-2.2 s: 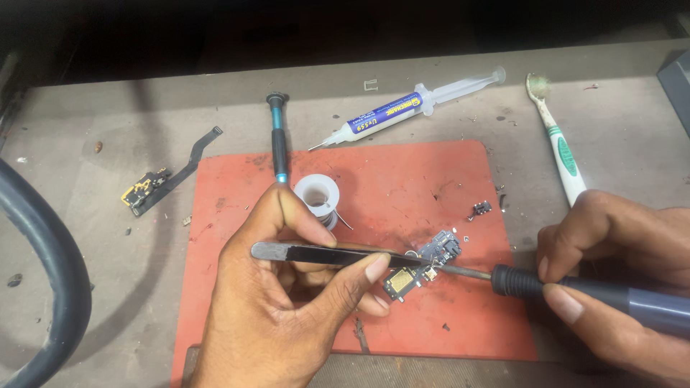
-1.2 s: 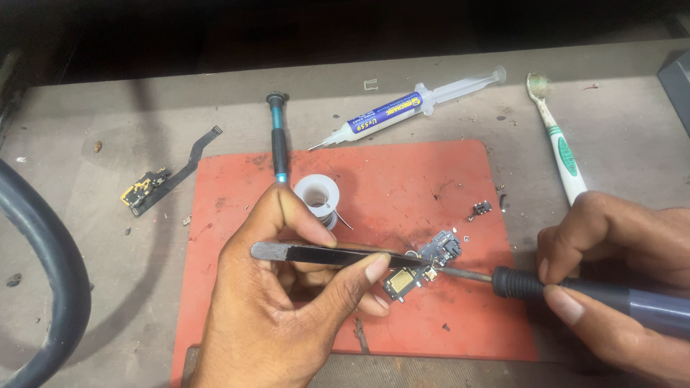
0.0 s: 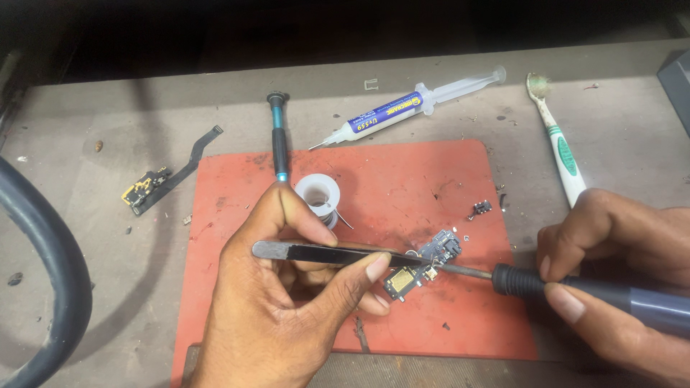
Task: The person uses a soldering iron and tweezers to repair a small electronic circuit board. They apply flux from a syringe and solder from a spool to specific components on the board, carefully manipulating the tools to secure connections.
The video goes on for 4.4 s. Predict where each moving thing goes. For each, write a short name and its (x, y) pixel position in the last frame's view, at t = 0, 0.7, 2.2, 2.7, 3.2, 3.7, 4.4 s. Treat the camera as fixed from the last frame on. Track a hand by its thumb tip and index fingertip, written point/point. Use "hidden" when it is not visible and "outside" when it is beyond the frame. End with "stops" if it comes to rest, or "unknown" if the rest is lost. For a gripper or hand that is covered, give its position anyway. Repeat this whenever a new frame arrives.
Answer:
metal tweezers: (336, 255) (336, 256) (334, 255) (333, 259) (331, 261) (332, 266) (332, 273)
blue-handled soldering iron: (582, 295) (582, 297) (595, 274) (584, 248) (566, 263) stops
left hand: (371, 257)/(329, 250) (371, 258)/(328, 250) (371, 256)/(325, 249) (371, 260)/(325, 251) (369, 261)/(322, 253) (372, 266)/(321, 257) (375, 273)/(318, 259)
right hand: (564, 293)/(565, 273) (562, 293)/(565, 274) (581, 273)/(587, 244) (546, 262)/(511, 219) (512, 263)/(482, 221) (505, 266)/(482, 223) (501, 268)/(482, 227)

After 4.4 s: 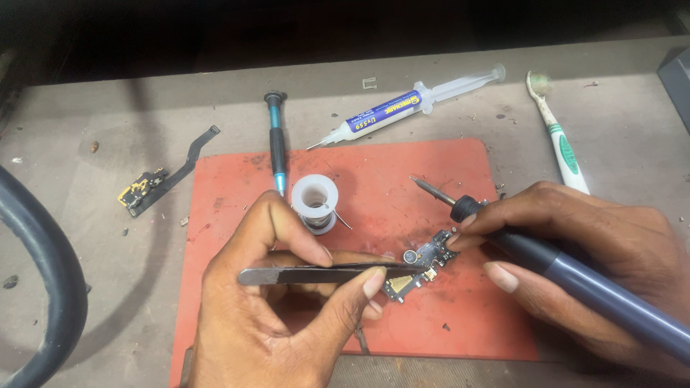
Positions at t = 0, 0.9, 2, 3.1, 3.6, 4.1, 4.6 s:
metal tweezers: (329, 275) (327, 268) (318, 278) (307, 301) (310, 310) (315, 302) (314, 267)
blue-handled soldering iron: (563, 268) (560, 271) (562, 267) (565, 282) stops
left hand: (372, 274)/(314, 261) (366, 268)/(312, 259) (360, 275)/(299, 267) (343, 298)/(335, 283) (359, 308)/(343, 292) (359, 305)/(341, 290) (355, 279)/(342, 265)
right hand: (498, 269)/(479, 228) (498, 272)/(476, 231) (501, 268)/(478, 230) (502, 284)/(479, 236) (509, 288)/(482, 240) stops

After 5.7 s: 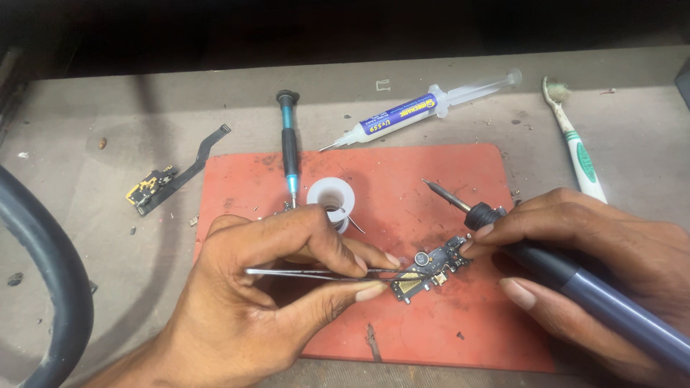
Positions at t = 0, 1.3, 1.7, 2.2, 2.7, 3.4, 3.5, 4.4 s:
metal tweezers: (329, 276) (324, 277) (329, 275) (347, 317) (351, 309) (355, 305) (355, 309) (365, 326)
blue-handled soldering iron: (571, 278) (566, 284) (567, 288) (570, 293) (574, 294) (562, 291) (558, 293) (538, 289)
small circuit board with gold pad: (430, 268) (427, 265) (426, 265) (432, 272) (431, 272) (434, 279) (436, 281) (443, 273)
left hand: (365, 287)/(347, 284) (362, 292)/(342, 286) (361, 282)/(348, 267) (384, 315)/(366, 305) (391, 312)/(370, 294) (394, 310)/(372, 295) (392, 312)/(373, 297) (405, 318)/(372, 310)
right hand: (514, 283)/(492, 235) (508, 286)/(487, 241) (508, 286)/(484, 241) (508, 289)/(486, 241) (505, 288)/(494, 238) (499, 299)/(495, 257) (499, 303)/(492, 261) (479, 329)/(476, 253)

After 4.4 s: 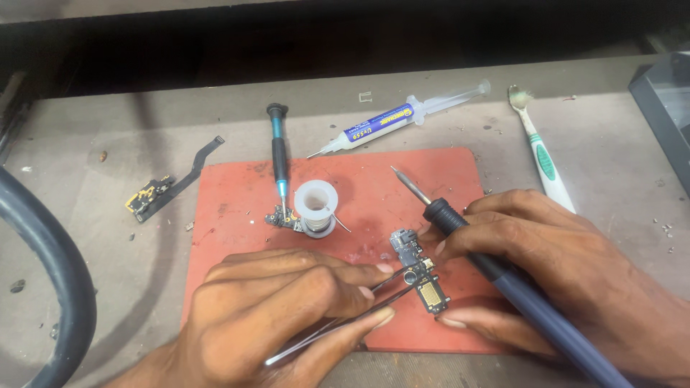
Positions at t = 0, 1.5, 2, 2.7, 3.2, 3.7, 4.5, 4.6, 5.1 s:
metal tweezers: (343, 322) (341, 332) (332, 317) (327, 304) (343, 312) (355, 319) (351, 313) (350, 313) (357, 315)
blue-handled soldering iron: (510, 283) (513, 292) (512, 293) (512, 295) (510, 292) (513, 303) (513, 316) (513, 316) (516, 306)
left hand: (382, 314)/(348, 306) (367, 321)/(352, 310) (362, 325)/(348, 307) (359, 300)/(339, 286) (359, 316)/(353, 300) (376, 311)/(362, 303) (386, 304)/(365, 297) (386, 304)/(365, 297) (385, 312)/(364, 301)
right hand: (457, 325)/(451, 251) (458, 312)/(462, 258) (460, 314)/(462, 258) (460, 317)/(461, 257) (459, 314)/(460, 255) (462, 309)/(460, 269) (464, 311)/(461, 281) (465, 314)/(461, 286) (467, 296)/(467, 267)

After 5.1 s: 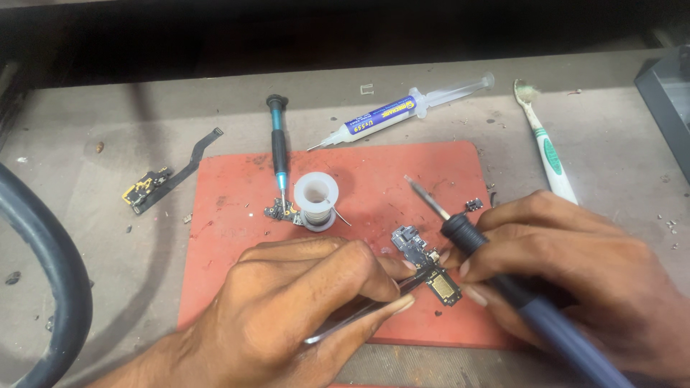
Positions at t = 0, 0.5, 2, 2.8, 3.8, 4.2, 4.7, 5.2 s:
metal tweezers: (364, 308) (350, 304) (349, 300) (373, 334) (341, 294) (331, 269) stops
blue-handled soldering iron: (523, 300) (537, 280) (526, 292) (524, 290) (562, 265) (584, 247) (636, 226) (647, 241)
left hand: (392, 305)/(372, 294) (384, 304)/(368, 284) (377, 302)/(365, 284) (382, 349)/(380, 305) (371, 292)/(356, 273) (322, 293)/(321, 268) (341, 244)/(332, 233) (404, 158)/(398, 152)
right hand: (473, 290)/(474, 261) (478, 272)/(478, 242) (475, 290)/(471, 258) (471, 285)/(470, 253) (501, 248)/(507, 216) (518, 232)/(526, 200) (573, 198)/(553, 194) (570, 197)/(551, 208)

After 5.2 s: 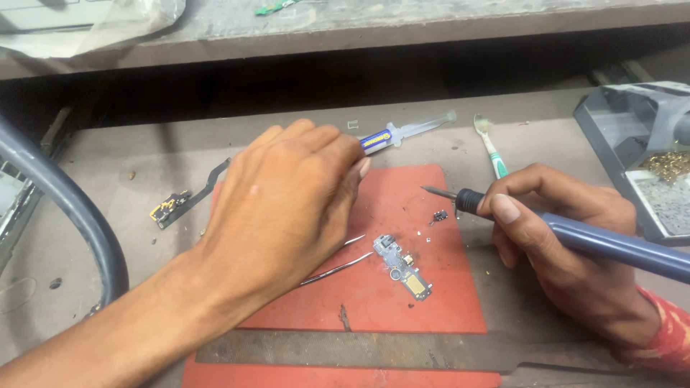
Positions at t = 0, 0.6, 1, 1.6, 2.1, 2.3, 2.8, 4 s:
blue-handled soldering iron: (563, 232) (593, 221) (595, 225) (588, 228) (583, 226) (580, 226) (577, 228) (568, 247)
flux syringe with blue label: (383, 138) (393, 134) (420, 128) (438, 126) (406, 113) (403, 130) (387, 169) (342, 206)
left hand: (356, 168)/(353, 165) (359, 175)/(368, 147) (389, 155)/(396, 134) (415, 162)/(439, 96) (398, 135)/outside (393, 161)/outside (380, 197)/(321, 3) (334, 231)/(229, 120)
right hand: (500, 198)/(491, 210) (533, 176)/(511, 203) (529, 180)/(507, 206) (521, 184)/(503, 209) (521, 183)/(503, 207) (518, 184)/(501, 208) (515, 187)/(499, 212) (535, 216)/(506, 231)

